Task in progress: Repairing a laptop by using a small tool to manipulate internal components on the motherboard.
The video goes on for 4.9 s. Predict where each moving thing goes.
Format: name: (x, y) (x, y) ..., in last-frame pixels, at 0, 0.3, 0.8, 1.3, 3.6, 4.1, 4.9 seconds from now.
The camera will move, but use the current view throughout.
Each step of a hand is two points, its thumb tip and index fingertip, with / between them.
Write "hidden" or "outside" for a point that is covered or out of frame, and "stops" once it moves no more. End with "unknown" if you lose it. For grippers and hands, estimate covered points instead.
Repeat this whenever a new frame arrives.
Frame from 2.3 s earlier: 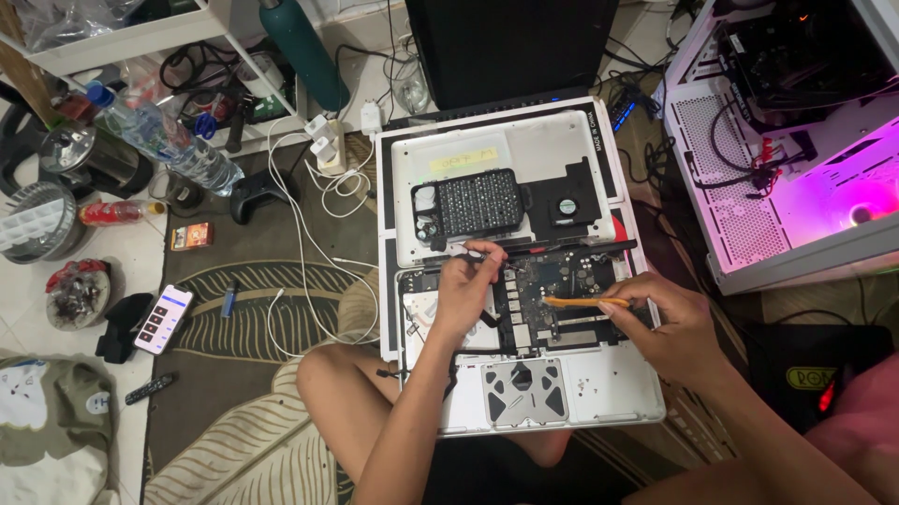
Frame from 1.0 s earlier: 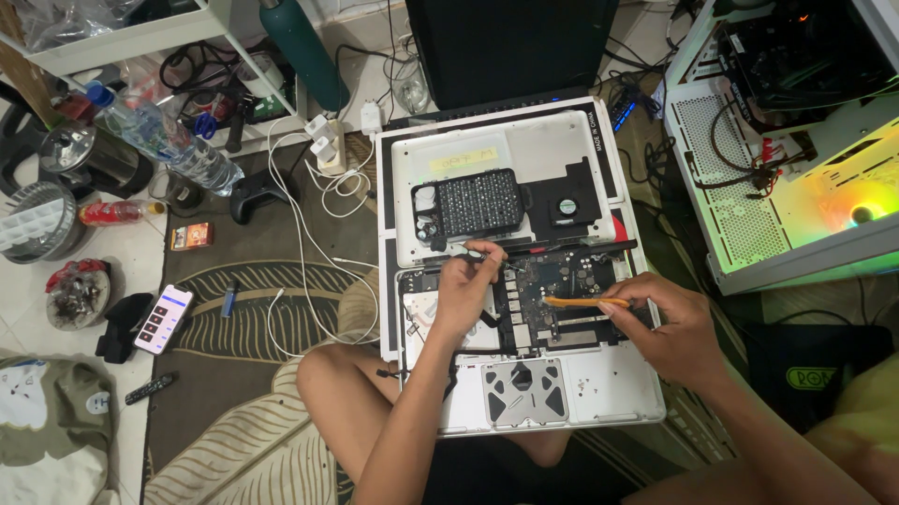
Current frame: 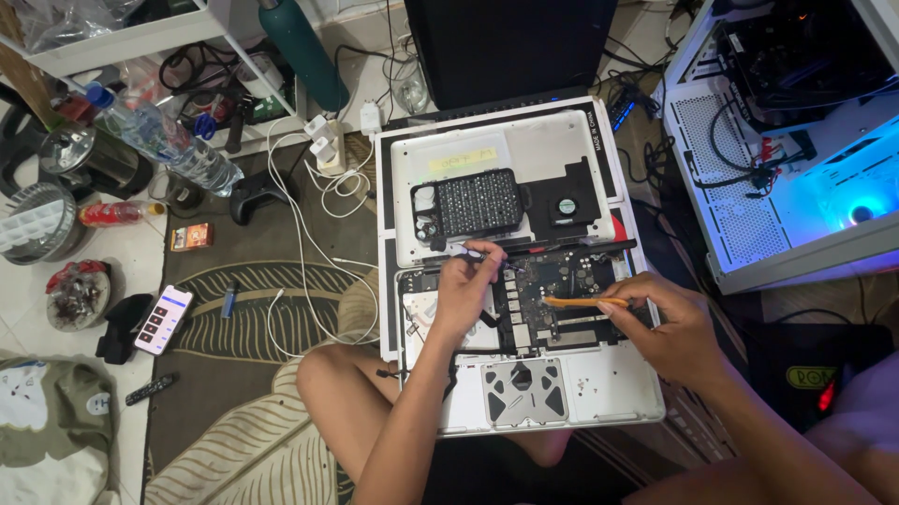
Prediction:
orange pry tool: (586, 302) (585, 301) (585, 301) (585, 303) hidden hidden (770, 293)

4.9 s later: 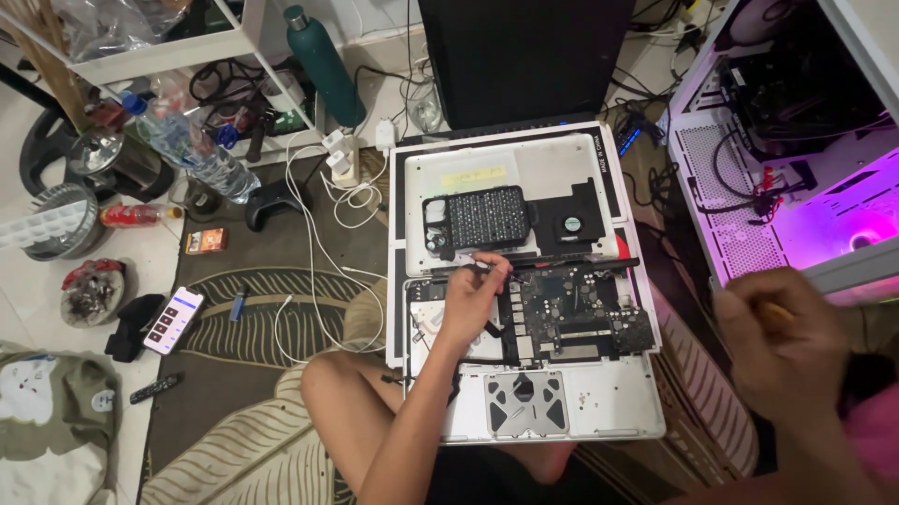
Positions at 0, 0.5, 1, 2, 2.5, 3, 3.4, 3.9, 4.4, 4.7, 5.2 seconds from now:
orange pry tool: (773, 313) (719, 299) (717, 301) (659, 332) (659, 329) (627, 327) (614, 324) (612, 323) (617, 321) (619, 314) (616, 312)
right hand: (728, 302)/(736, 305) (684, 299)/(677, 296) (686, 302)/(678, 297) (680, 300)/(648, 312) (679, 299)/(643, 312) (639, 324)/(625, 318) (630, 335)/(618, 317) (629, 339)/(613, 318) (629, 337)/(627, 327) (629, 337)/(641, 329) (630, 339)/(652, 344)

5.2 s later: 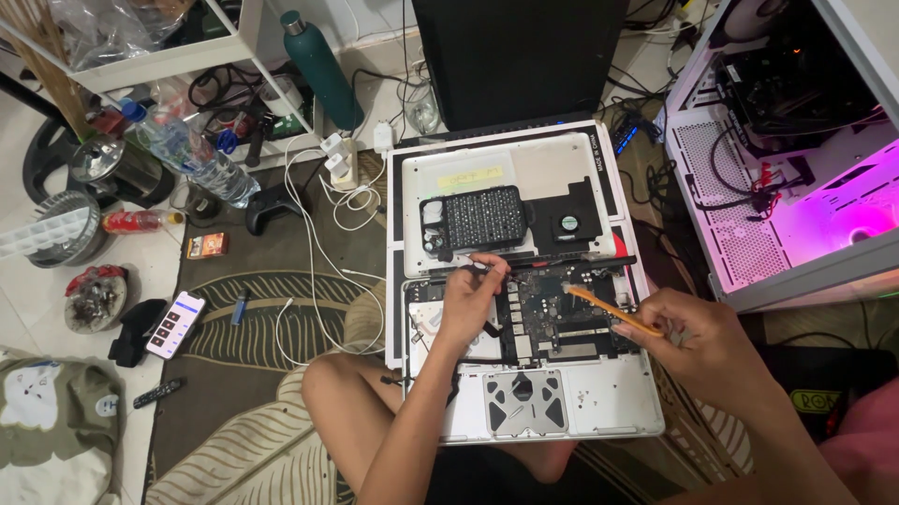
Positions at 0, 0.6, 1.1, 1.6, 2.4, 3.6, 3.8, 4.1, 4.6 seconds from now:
orange pry tool: (612, 310) (609, 311) (608, 315) (607, 318) (608, 311) (622, 322) (597, 311) (583, 313) (594, 294)
right hand: (627, 337)/(649, 341) (626, 339)/(654, 347) (624, 343)/(645, 345) (624, 345)/(640, 342) (626, 338)/(650, 340) (626, 328)/(626, 316) (602, 314)/(607, 304) (582, 317)/(591, 305) (594, 310)/(586, 298)

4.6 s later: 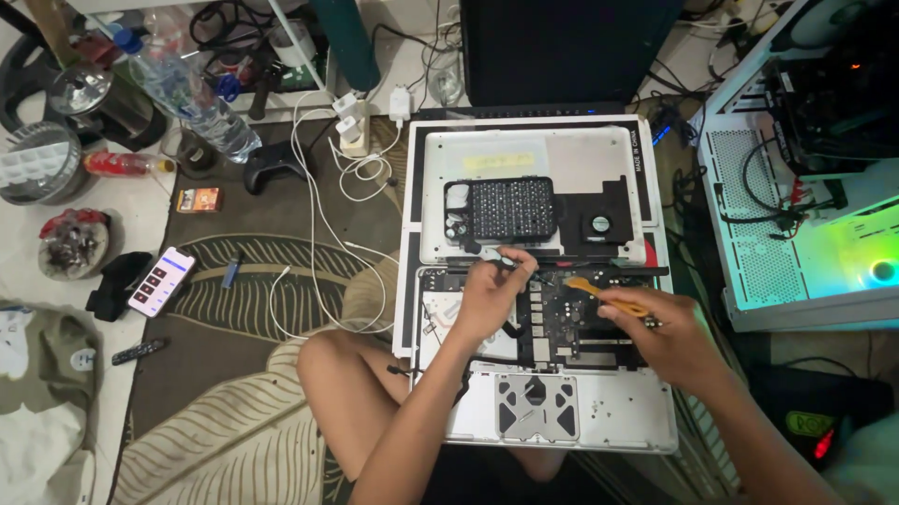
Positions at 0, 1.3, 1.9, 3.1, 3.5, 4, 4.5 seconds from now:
orange pry tool: (607, 296) (590, 306) stops
left hand: (523, 278)/(527, 280) (522, 271)/(516, 265) (523, 278)/(513, 258) (528, 277)/(517, 274) stops
right hand: (606, 313)/(598, 299) (601, 316)/(586, 312) (601, 317)/(584, 311) stops

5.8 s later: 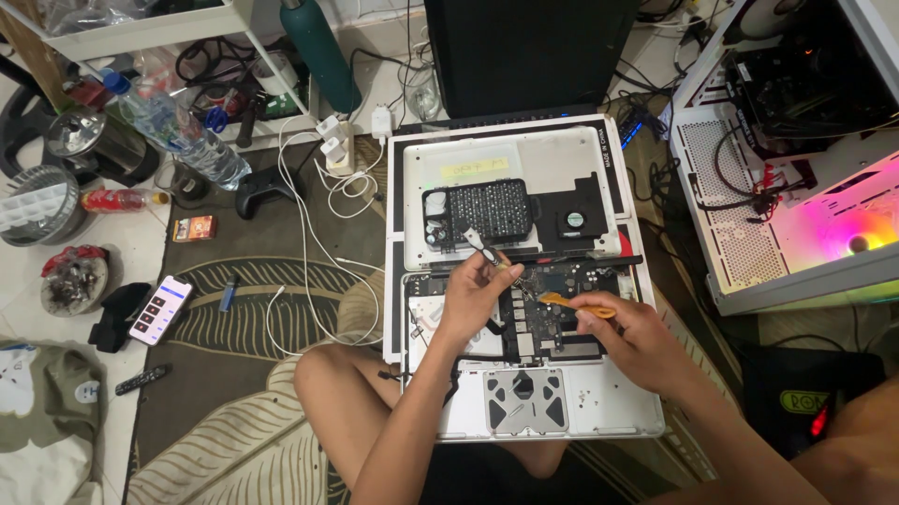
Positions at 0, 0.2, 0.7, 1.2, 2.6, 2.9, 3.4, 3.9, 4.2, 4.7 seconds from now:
orange pry tool: (576, 304) (576, 305) (577, 304) (579, 299) (572, 283) stops
left hand: (519, 271)/(509, 268) (519, 271)/(509, 268) (520, 272)/(510, 269) (517, 267)/(509, 263) (506, 260)/(509, 254) (511, 263)/(514, 256) (505, 262)/(501, 244) (515, 262)/(513, 264) stops
right hand: (590, 319)/(568, 306) (588, 319)/(569, 305) (587, 319)/(568, 305) (587, 310)/(573, 304) (580, 288)/(567, 284) stops

